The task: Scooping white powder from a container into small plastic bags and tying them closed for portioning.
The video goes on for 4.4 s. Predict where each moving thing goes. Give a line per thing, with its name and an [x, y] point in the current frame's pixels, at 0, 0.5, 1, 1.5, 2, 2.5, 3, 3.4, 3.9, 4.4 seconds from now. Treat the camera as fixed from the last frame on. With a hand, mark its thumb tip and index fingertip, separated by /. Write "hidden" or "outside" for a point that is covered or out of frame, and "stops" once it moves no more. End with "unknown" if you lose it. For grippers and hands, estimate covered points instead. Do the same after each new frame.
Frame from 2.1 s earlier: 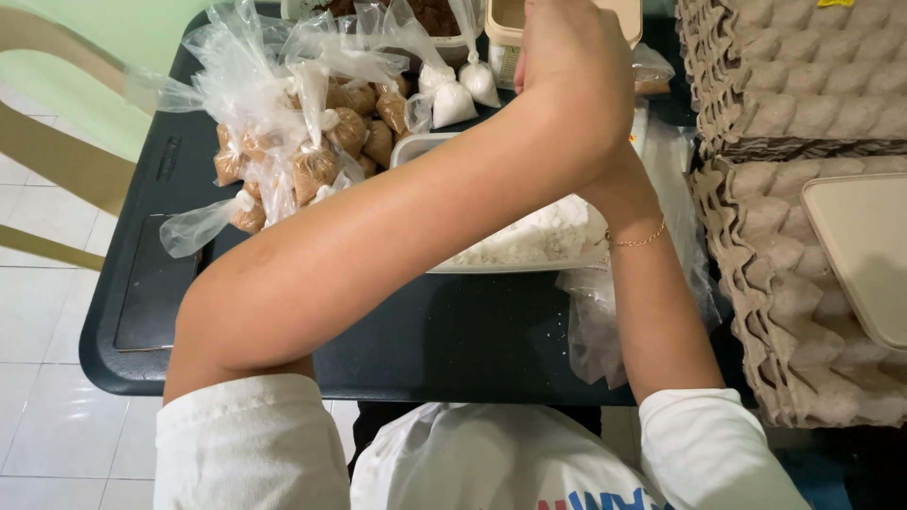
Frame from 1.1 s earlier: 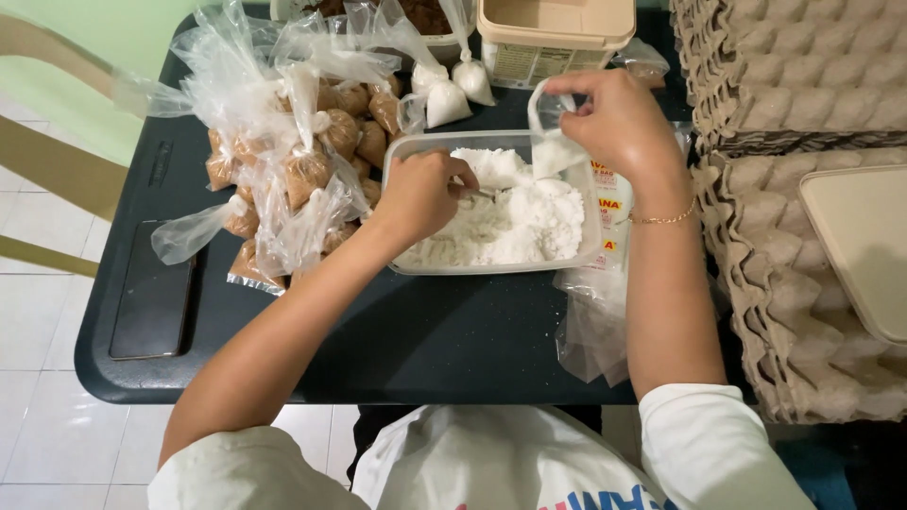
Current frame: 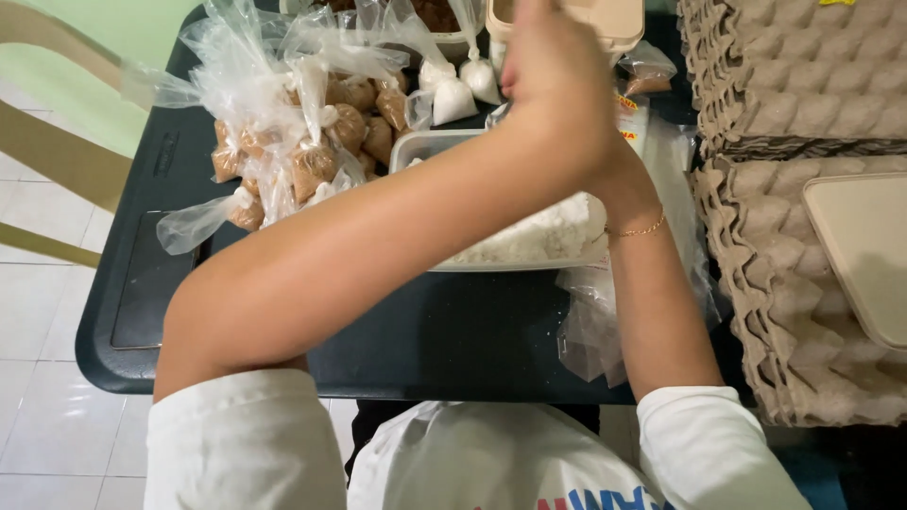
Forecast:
metal spoon: hidden hidden [477, 186] [466, 163] [468, 172] [470, 180] [472, 187] [476, 197] [480, 104] hidden
small plastic bag of white powder: hidden hidden [546, 139] [539, 137] [540, 157] [541, 147] [542, 137] [541, 137] [542, 147] hidden
left hand: [534, 108]/[538, 132] [553, 106]/[551, 111] [437, 174]/[458, 186] [417, 153]/[446, 161] [513, 91]/[517, 94] [528, 95]/[555, 136] [420, 183]/[451, 183] [432, 192]/[461, 199] [428, 96]/[459, 108] [564, 99]/[568, 110]
right hand: [556, 137]/[520, 110] [583, 123]/[566, 127] [574, 123]/[546, 91] [565, 131]/[539, 93] [551, 139]/[545, 131] [602, 119]/[555, 114] [569, 115]/[546, 78] [567, 115]/[545, 81] [556, 132]/[530, 88] [552, 130]/[534, 130]

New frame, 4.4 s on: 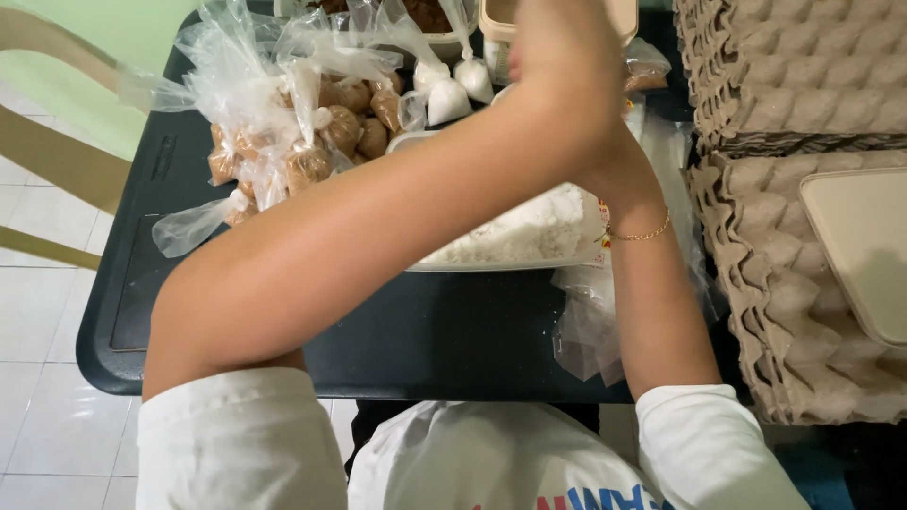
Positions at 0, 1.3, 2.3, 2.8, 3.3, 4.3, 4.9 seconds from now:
small plastic bag of white powder: hidden [526, 148] [530, 141] [499, 100] [554, 166] [585, 127] [559, 64]
left hand: [555, 96]/[559, 107] [494, 86]/[505, 94] [566, 27]/[553, 32] outside/[400, 3] [562, 82]/[545, 70] [565, 77]/[568, 88] [589, 51]/[575, 43]
right hand: [542, 127]/[524, 128] [576, 132]/[558, 105] [548, 113]/[564, 26] [502, 176]/[502, 205] [520, 129]/[550, 166] [602, 96]/[597, 92] [593, 20]/[590, 2]

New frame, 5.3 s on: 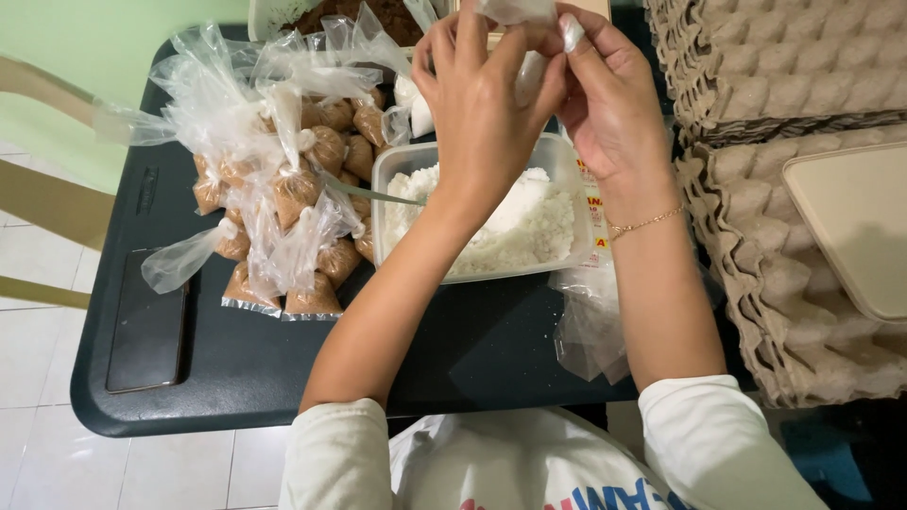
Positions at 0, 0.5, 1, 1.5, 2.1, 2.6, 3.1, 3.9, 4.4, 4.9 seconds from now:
small plastic bag of white powder: [530, 68] [541, 76] [546, 84] [555, 74] [562, 72] [559, 82] [539, 98] [502, 97] [430, 96] [450, 98]
left hand: [563, 50]/[550, 50] [532, 56]/[519, 53] [541, 41]/[540, 43] [545, 40]/[540, 41] [551, 49]/[545, 40] [548, 57]/[545, 61] [559, 64]/[538, 68] [503, 52]/[508, 55] [408, 52]/[419, 58] [432, 50]/[437, 56]
right hand: [569, 24]/[553, 12] [543, 55]/[582, 14] [561, 36]/outside [554, 33]/outside [571, 25]/outside [578, 28]/outside [565, 39]/[588, 18] [534, 56]/[524, 32] [635, 3]/outside [646, 3]/outside

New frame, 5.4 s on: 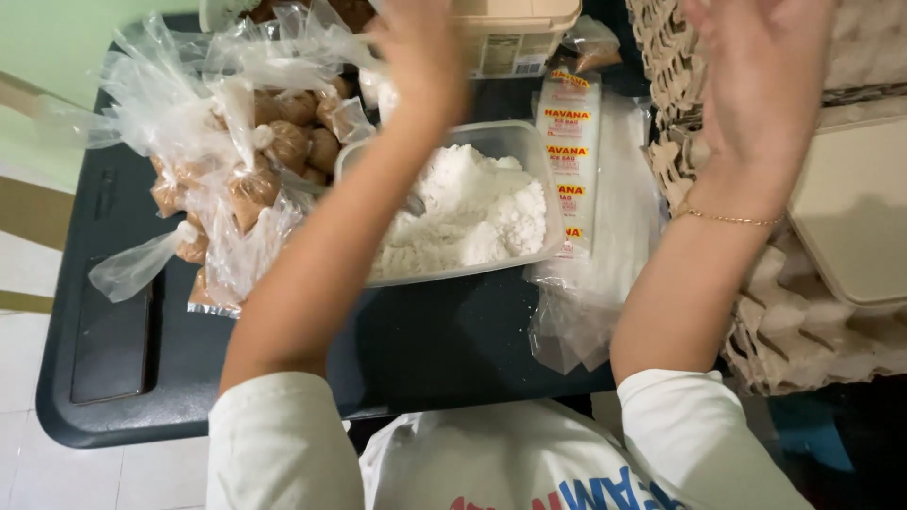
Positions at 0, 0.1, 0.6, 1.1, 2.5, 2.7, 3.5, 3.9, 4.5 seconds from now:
small clear plastic bag: hidden hidden [614, 232] [533, 113] [518, 49] [527, 39] [536, 68] [512, 65] outside
left hand: [451, 45]/[435, 8] [523, 82]/[530, 52] [621, 224]/[629, 226] [521, 49]/[523, 40] [510, 17]/[513, 13] [493, 14]/[505, 55] [507, 31]/[508, 16] [492, 39]/[497, 15] [506, 34]/[517, 14]
right hand: outside outside outside [535, 93]/[552, 49] [548, 7]/outside outside [546, 16]/outside [518, 12]/outside [525, 27]/outside

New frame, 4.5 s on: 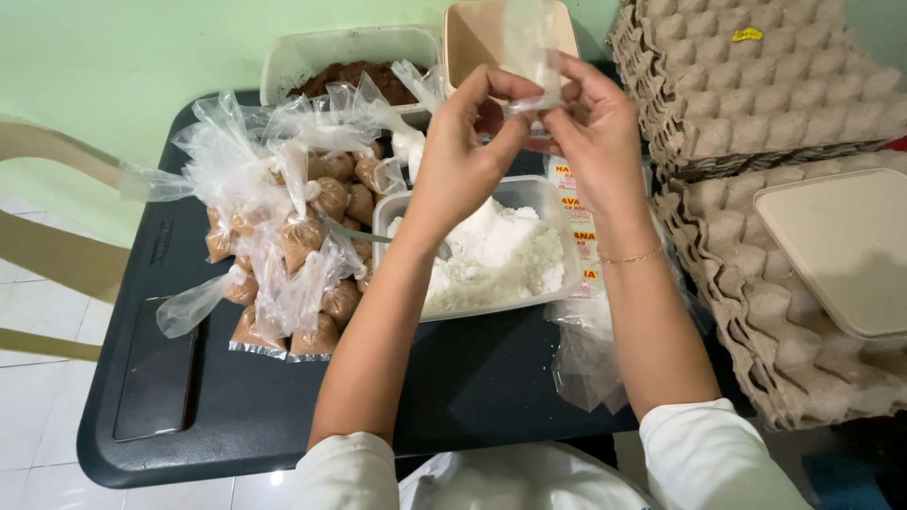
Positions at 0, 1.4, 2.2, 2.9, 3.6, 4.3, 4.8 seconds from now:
metal spoon: [374, 238] [374, 238] [374, 238] [374, 238] [412, 239] [450, 228] [431, 183]
small clear plastic bag: [530, 71] [484, 101] [490, 104] [512, 122] [517, 135] [520, 172] [503, 172]
left hand: [527, 116]/[536, 102] [446, 108]/[453, 77] [481, 96]/[469, 77] [494, 128]/[499, 100] [370, 224]/[381, 233] [430, 222]/[451, 228] [409, 183]/[424, 181]
right hand: [539, 108]/[544, 54] [496, 143]/[506, 128] [516, 126]/[539, 91] [536, 117]/[512, 109] [540, 125]/[524, 121] [536, 163]/[518, 160] [510, 177]/[497, 160]

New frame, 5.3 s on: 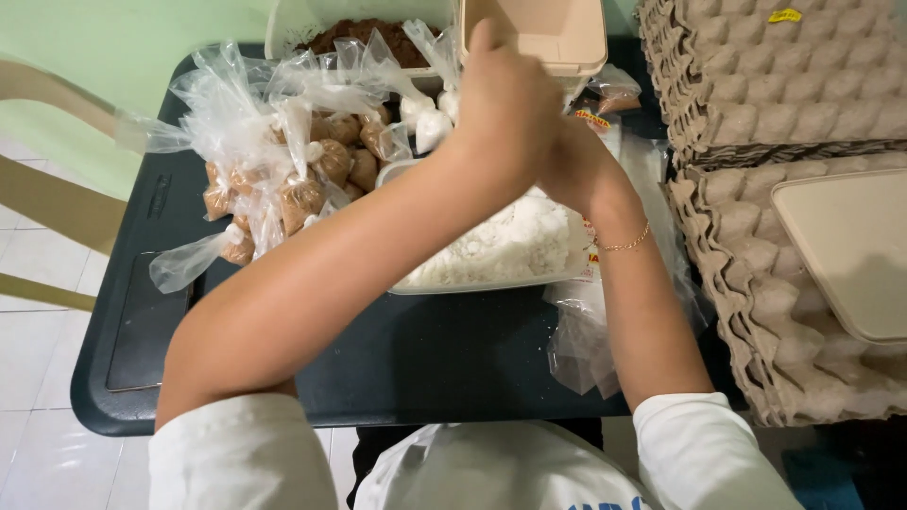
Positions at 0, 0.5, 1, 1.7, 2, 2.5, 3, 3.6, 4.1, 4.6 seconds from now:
metal spoon: hidden hidden hidden [433, 227] [429, 178] hidden hidden [458, 221] [456, 141] [453, 177]
small clear plastic bag: [519, 151] [521, 155] [522, 159] [531, 161] [521, 159] [521, 161] [520, 162] [521, 160] [520, 175] [507, 132]
left hand: [520, 139]/[522, 143] [536, 121]/[535, 137] [467, 172]/[458, 154] [414, 218]/[426, 225] [405, 174]/[419, 175] [513, 128]/[507, 151] [454, 180]/[446, 184] [439, 214]/[448, 220] [423, 128]/[445, 140] [555, 117]/[557, 147]
right hand: [553, 157]/[557, 158] [542, 148]/[546, 160] [541, 152]/[516, 125] [545, 151]/[519, 125] [540, 160]/[509, 131] [534, 163]/[511, 151] [536, 156]/[508, 128] [542, 156]/[513, 130] [538, 159]/[511, 128] [548, 157]/[506, 133]

